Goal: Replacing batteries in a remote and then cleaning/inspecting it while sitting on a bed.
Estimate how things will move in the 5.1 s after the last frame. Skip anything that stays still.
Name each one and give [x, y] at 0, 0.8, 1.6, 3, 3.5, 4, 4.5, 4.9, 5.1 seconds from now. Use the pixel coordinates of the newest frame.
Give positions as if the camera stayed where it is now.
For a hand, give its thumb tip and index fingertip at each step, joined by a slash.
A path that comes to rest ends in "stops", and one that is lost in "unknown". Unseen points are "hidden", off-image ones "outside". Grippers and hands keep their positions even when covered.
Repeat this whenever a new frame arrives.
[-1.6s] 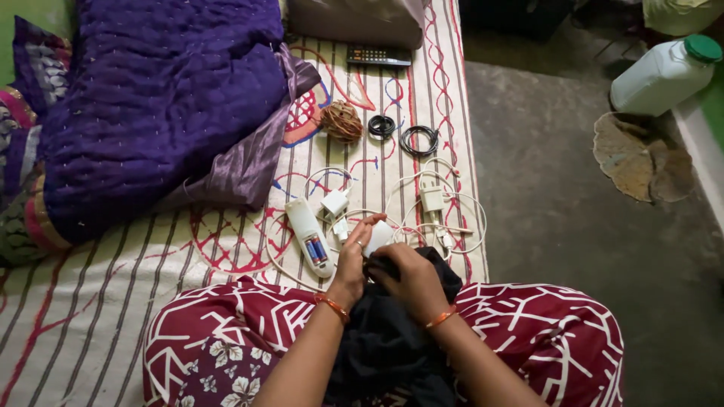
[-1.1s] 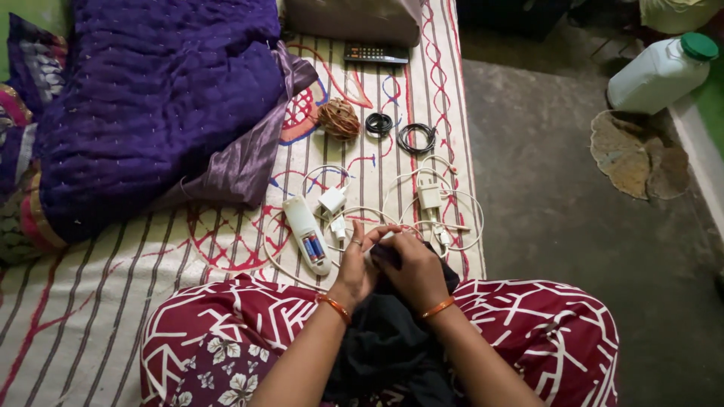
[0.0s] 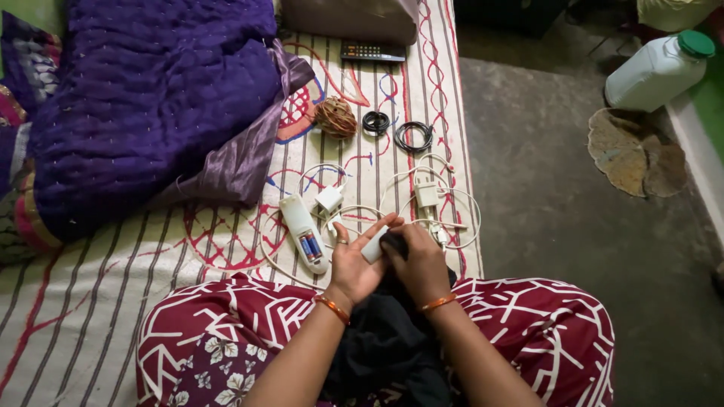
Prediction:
left hand: [332, 220]/[394, 216] [355, 231]/[387, 213] [368, 236]/[387, 212] [370, 230]/[389, 219] [372, 235]/[390, 223] [368, 234]/[385, 223] [371, 236]/[385, 224] [371, 236]/[388, 226] [373, 229]/[387, 231]
right hand: [385, 245]/[396, 232] [382, 250]/[392, 237] [387, 247]/[395, 235] [389, 244]/[394, 231] [387, 254]/[392, 236] [375, 268]/[375, 254] [373, 276]/[372, 259] [392, 249]/[398, 233] [402, 241]/[406, 228]

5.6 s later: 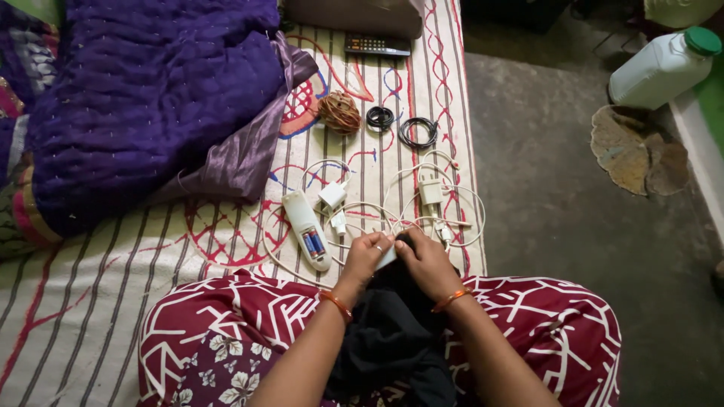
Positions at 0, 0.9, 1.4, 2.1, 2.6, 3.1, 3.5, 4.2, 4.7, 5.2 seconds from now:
white battery cover: [387, 256] [398, 247] [393, 246] [394, 232] [383, 219] [381, 219] [385, 223] [382, 222] [383, 221] [389, 220]
left hand: [390, 238]/[394, 245] [399, 235]/[394, 247] [391, 231]/[392, 240] [387, 231]/[389, 227] [374, 223]/[377, 219] [380, 227]/[379, 219] [385, 230]/[383, 220] [381, 228]/[379, 221] [380, 229]/[375, 222] [384, 228]/[385, 215]
right hand: [398, 243]/[401, 239] [411, 228]/[414, 225] [407, 229]/[425, 220] [415, 228]/[425, 218] [414, 243]/[420, 230] [400, 248]/[407, 236] [412, 234]/[419, 223] [405, 242]/[413, 232] [400, 248]/[409, 238] [412, 234]/[422, 224]

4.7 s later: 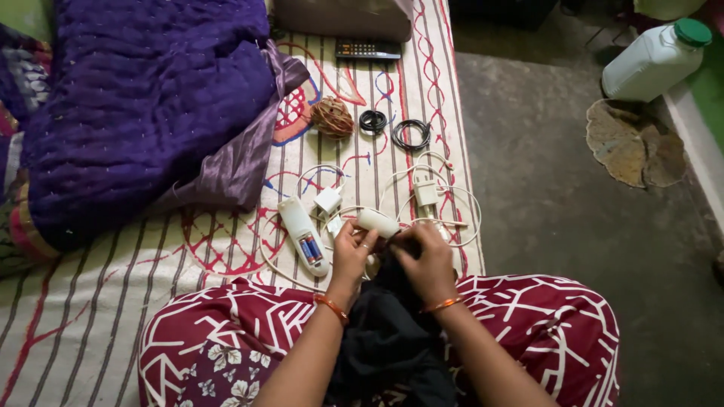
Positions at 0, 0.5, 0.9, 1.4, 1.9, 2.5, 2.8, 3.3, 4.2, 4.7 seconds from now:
white battery cover: [378, 223] [384, 222] [381, 207] [376, 204] [382, 212] [384, 219] [372, 205] [386, 224] [390, 233] [387, 212]
black cloth: [393, 327] [393, 327] [393, 325] [396, 326] [396, 322] [396, 320] [403, 318] [410, 318] [404, 335] [397, 322]
left hand: [374, 231]/[370, 224] [379, 230]/[380, 217] [377, 217]/[376, 211] [371, 214]/[374, 212] [373, 215]/[379, 218] [379, 220]/[383, 221] [366, 208]/[371, 207] [388, 218]/[393, 205] [388, 212]/[407, 204] [376, 207]/[396, 206]
right hand: [394, 249]/[403, 239] [406, 235]/[415, 225] [394, 233]/[400, 223] [389, 226]/[395, 215] [399, 215]/[406, 205] [399, 214]/[407, 203] [396, 228]/[399, 210] [401, 230]/[409, 207] [393, 224]/[396, 215] [381, 232]/[383, 220]

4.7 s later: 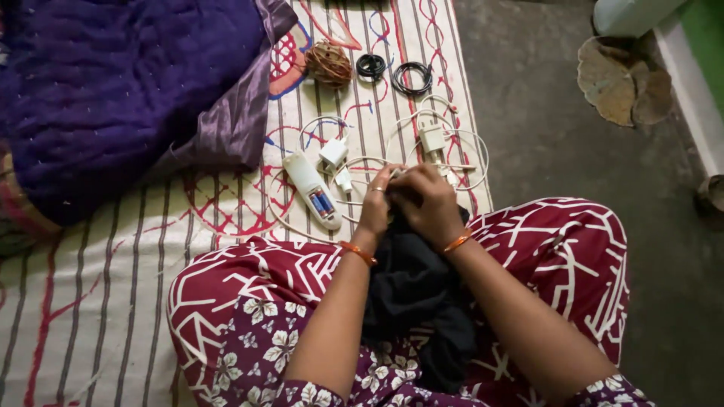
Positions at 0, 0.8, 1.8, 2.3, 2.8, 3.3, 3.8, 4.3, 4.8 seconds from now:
white battery cover: [396, 175] [365, 178] [354, 197] [343, 216] [341, 222] [341, 220] [342, 221] [343, 222] [351, 200]
black cloth: [416, 283] [417, 286] [410, 301] stops
white remote: [312, 191] [312, 191] [312, 191] [324, 219] [320, 214] [324, 207] [329, 205] stops
left hand: [384, 172]/[405, 169] [351, 164]/[372, 161] [328, 176]/[327, 180] [314, 183]/[318, 180] [311, 187]/[314, 180] [317, 194]/[318, 187] [326, 202]/[328, 201] stops
right hand: [394, 195]/[396, 182] [400, 237]/[396, 222] [361, 184]/[354, 175] [345, 208]/[339, 195] [340, 211]/[334, 200] [341, 208]/[335, 198] [340, 210]/[334, 199] [342, 209]/[335, 197] [352, 206]/[346, 185]

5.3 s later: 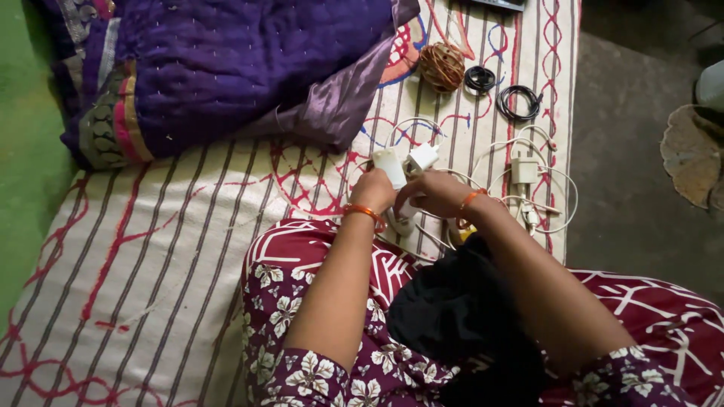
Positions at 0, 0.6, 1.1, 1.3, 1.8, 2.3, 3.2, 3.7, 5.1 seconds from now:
white remote: [394, 190] [391, 192] [392, 190] [392, 189] [394, 189] [392, 188] [391, 186] [392, 186] [466, 125]
left hand: [394, 191]/[383, 185] [393, 188]/[382, 182] [384, 185]/[381, 180] [385, 187]/[381, 181] [384, 187]/[381, 181] [391, 183]/[383, 182] [386, 180]/[394, 167] [387, 181]/[396, 173] [425, 157]/[419, 133]
right hand: [415, 206]/[400, 209] [403, 216]/[388, 197] [402, 233]/[394, 193] [399, 227]/[395, 199] [393, 225]/[400, 192] [389, 209]/[400, 185] [395, 212]/[400, 195] [401, 220]/[413, 201] [471, 164]/[483, 151]

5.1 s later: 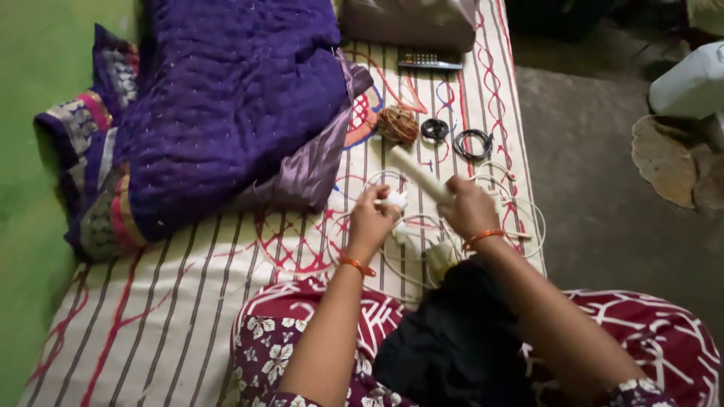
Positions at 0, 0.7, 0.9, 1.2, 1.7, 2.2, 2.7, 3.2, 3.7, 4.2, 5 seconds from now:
black cloth: [449, 339] [449, 339] [449, 339] [449, 339] [449, 339] [449, 339] [449, 339] [419, 318] [436, 282] [416, 299] [420, 315]
white remote: [422, 176] [444, 114] [438, 115] stops
black remote: [430, 60] [430, 60] [430, 60] [430, 60] [410, 69] [425, 81] [430, 177] [399, 227] [406, 226] [412, 213] [423, 186]
left hand: [395, 207]/[387, 187] [399, 196]/[400, 185] [399, 195]/[400, 183] [385, 177]/[385, 164] [370, 178]/[378, 169] [364, 177]/[368, 166] [391, 179]/[408, 181] [376, 207]/[393, 205] [384, 204]/[397, 202] [380, 195]/[400, 196] [390, 201]/[409, 195]
right hand: [440, 206]/[448, 193] [468, 133]/[468, 126] [460, 135]/[461, 126] [441, 118]/[448, 91] [441, 106]/[437, 78] [439, 114]/[453, 93] [422, 213]/[431, 188] [439, 265]/[462, 256] [464, 227]/[459, 218] [419, 274]/[421, 261] [418, 257]/[420, 246]

